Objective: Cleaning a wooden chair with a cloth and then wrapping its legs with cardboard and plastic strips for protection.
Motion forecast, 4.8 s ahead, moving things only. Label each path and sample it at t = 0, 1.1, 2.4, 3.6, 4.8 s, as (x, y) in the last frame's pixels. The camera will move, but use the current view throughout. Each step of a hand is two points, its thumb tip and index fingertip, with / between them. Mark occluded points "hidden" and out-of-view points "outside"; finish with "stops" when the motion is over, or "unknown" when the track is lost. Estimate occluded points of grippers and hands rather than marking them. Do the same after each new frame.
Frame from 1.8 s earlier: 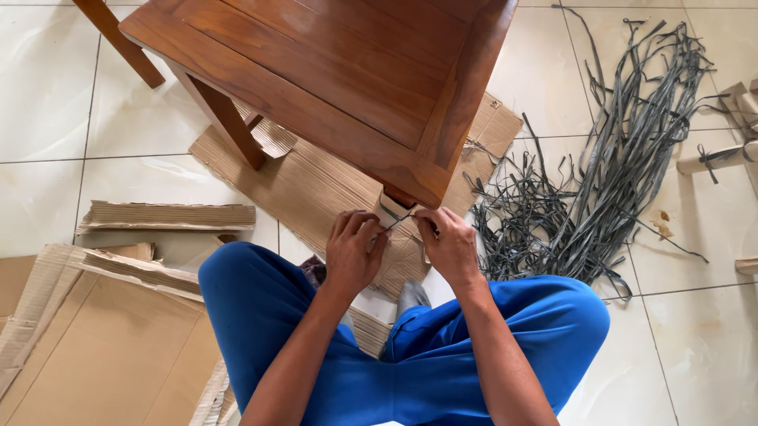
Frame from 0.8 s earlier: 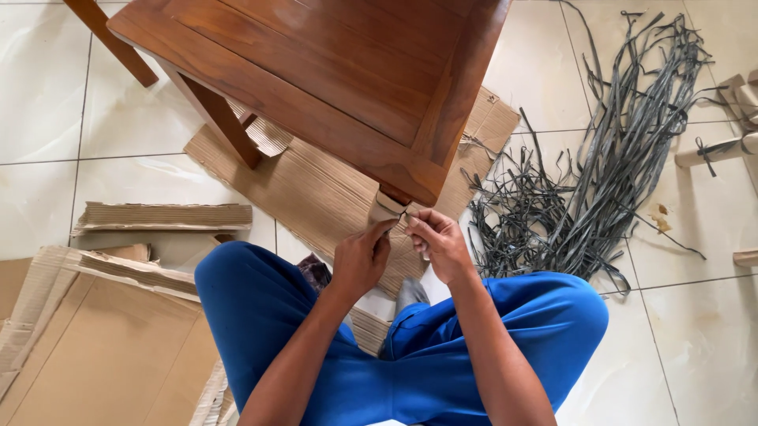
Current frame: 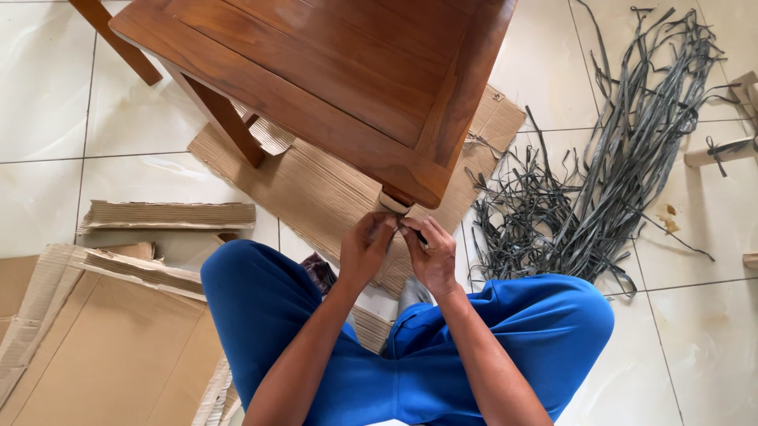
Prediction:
right hand: (403, 226)/(400, 223) (408, 226)/(413, 223) (404, 232)/(399, 224) (404, 231)/(408, 225) (400, 242)/(401, 237)

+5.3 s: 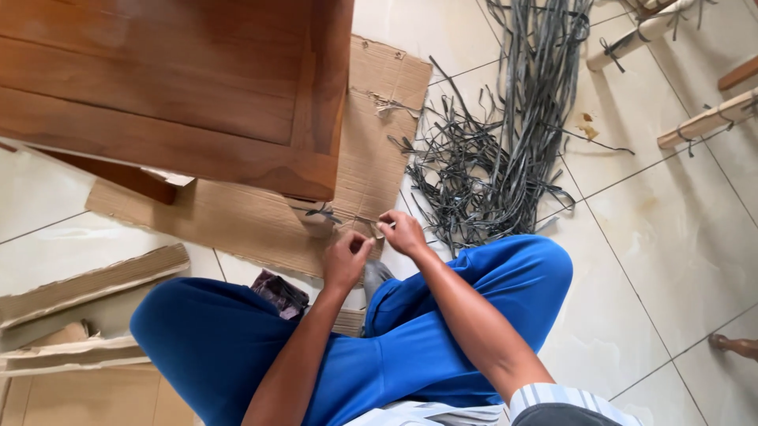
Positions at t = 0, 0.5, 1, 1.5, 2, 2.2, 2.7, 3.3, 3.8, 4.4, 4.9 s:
dark plastic strip: hidden hidden (473, 174) (418, 186) (370, 219) (370, 220) (358, 215) (298, 170) (305, 181) (346, 188) (331, 217)
left hand: (375, 243)/(368, 245) (375, 257)/(373, 254) (376, 253)/(374, 250) (381, 248)/(379, 244) (370, 232)/(367, 231) (368, 230)/(367, 235) (340, 222)/(342, 230) (285, 170)/(278, 160) (301, 183)/(298, 179) (307, 213)/(310, 209) (327, 216)/(326, 220)
right hand: (380, 226)/(380, 219) (458, 189)/(467, 183) (464, 192)/(468, 180) (425, 205)/(419, 197) (375, 237)/(369, 233) (372, 244)/(369, 241) (379, 213)/(379, 217) (339, 166)/(342, 166) (343, 164)/(345, 171) (354, 192)/(352, 196) (333, 228)/(330, 231)

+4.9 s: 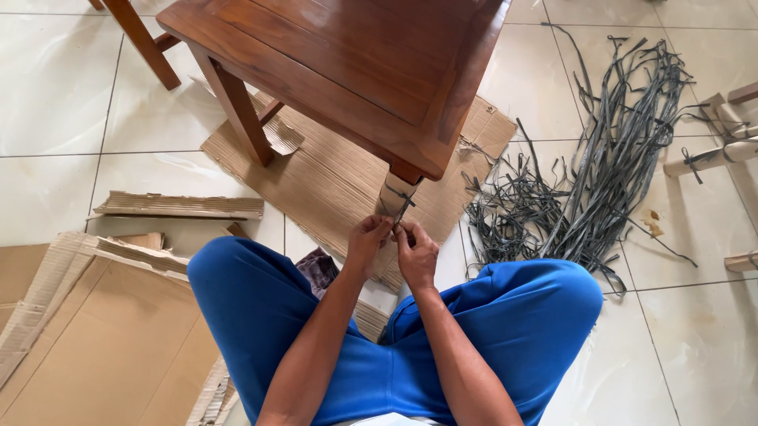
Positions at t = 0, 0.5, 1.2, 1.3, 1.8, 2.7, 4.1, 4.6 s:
left hand: (393, 219)/(390, 223) (400, 225)/(395, 230) (397, 247)/(396, 239) (392, 243)/(394, 235) (386, 236)/(385, 232) (373, 213)/(383, 226) (389, 236)/(389, 232) (383, 234)/(380, 232)
right hand: (398, 228)/(394, 231) (393, 241)/(393, 241) (392, 227)/(396, 227) (394, 227)/(397, 229) (395, 230)/(388, 224) (393, 227)/(393, 230) (408, 230)/(406, 226) (414, 217)/(413, 214)

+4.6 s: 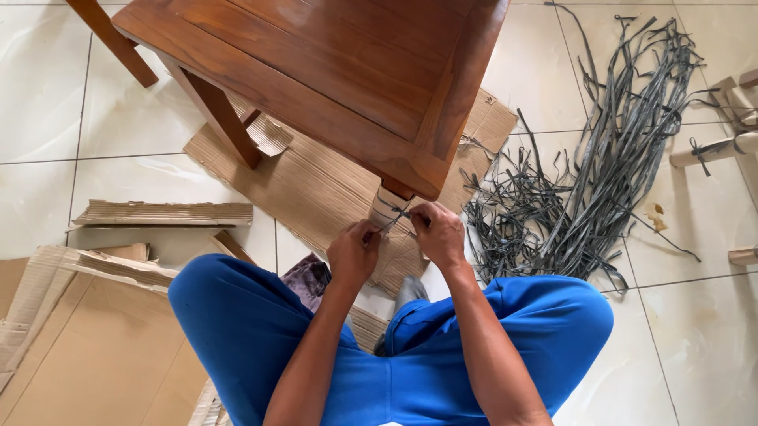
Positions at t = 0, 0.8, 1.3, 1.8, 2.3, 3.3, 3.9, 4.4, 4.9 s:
left hand: (380, 235)/(376, 234) (384, 241)/(396, 228) (376, 240)/(391, 228) (379, 239)/(389, 232) (389, 234)/(389, 234) (388, 227)/(386, 226) (389, 230)/(388, 226) (387, 233)/(384, 229) (393, 227)/(390, 223)
right hand: (412, 217)/(411, 213) (405, 234)/(403, 227) (407, 233)/(404, 226) (402, 230)/(399, 222) (394, 229)/(394, 225) (399, 228)/(396, 228) (399, 231)/(399, 227) stops

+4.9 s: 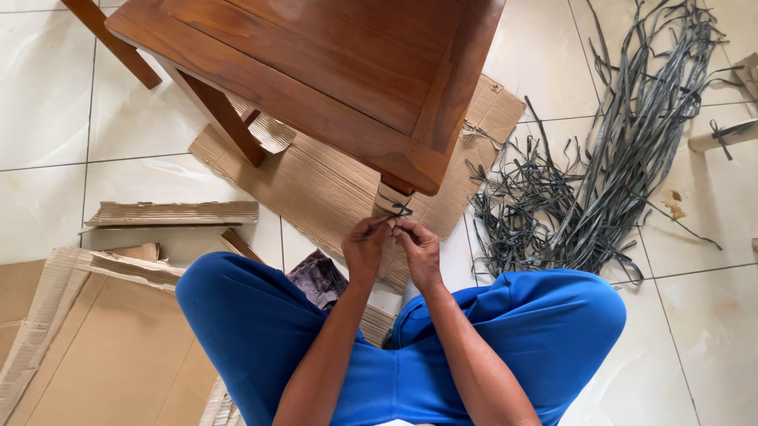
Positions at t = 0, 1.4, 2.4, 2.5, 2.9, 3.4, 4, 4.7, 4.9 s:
dark plastic strip: hidden hidden hidden (502, 220) (466, 219) (407, 236) (409, 219) (405, 187) (403, 196)
left hand: (393, 222)/(390, 219) (389, 219)/(391, 220) (433, 269)/(432, 266) (431, 270)/(430, 268) (428, 260)/(427, 256) (411, 244)/(408, 247) (366, 224)/(360, 222) (355, 195)/(375, 163) (362, 193)/(379, 175)
right hand: (397, 232)/(396, 224) (392, 241)/(391, 238) (496, 230)/(495, 228) (496, 231)/(494, 226) (461, 234)/(461, 228) (415, 252)/(417, 248) (438, 207)/(439, 204) (404, 183)/(409, 185) (405, 193)/(412, 195)

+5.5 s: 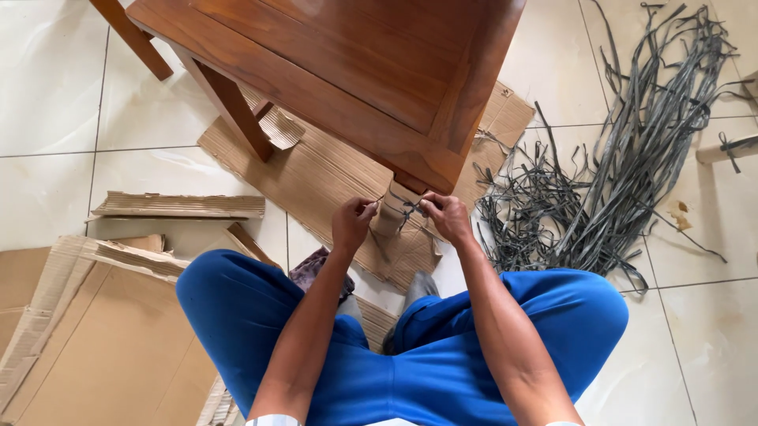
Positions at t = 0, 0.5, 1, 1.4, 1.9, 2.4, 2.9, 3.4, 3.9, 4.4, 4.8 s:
dark plastic strip: (378, 208) (381, 213) (398, 234) (401, 236) (402, 239) (403, 241) (398, 238) (394, 239) (394, 234) (389, 233) (395, 236)
left hand: (374, 206)/(374, 204) (373, 215)/(373, 216) (392, 226)/(389, 227) (391, 230)/(390, 233) (404, 238)/(402, 243) (406, 241)/(404, 243) (401, 254)/(400, 241) (390, 249)/(389, 246) (385, 231)/(387, 238) (387, 237)/(389, 236) (389, 243)/(389, 239)
right hand: (421, 205)/(419, 204) (416, 218)/(414, 219) (418, 230)/(416, 233) (413, 237)/(411, 240) (401, 256)/(399, 255) (408, 255)/(409, 244) (406, 248)/(399, 239) (401, 247)/(397, 243) (399, 241)/(396, 239) (395, 243)/(391, 240) (404, 243)/(400, 235)

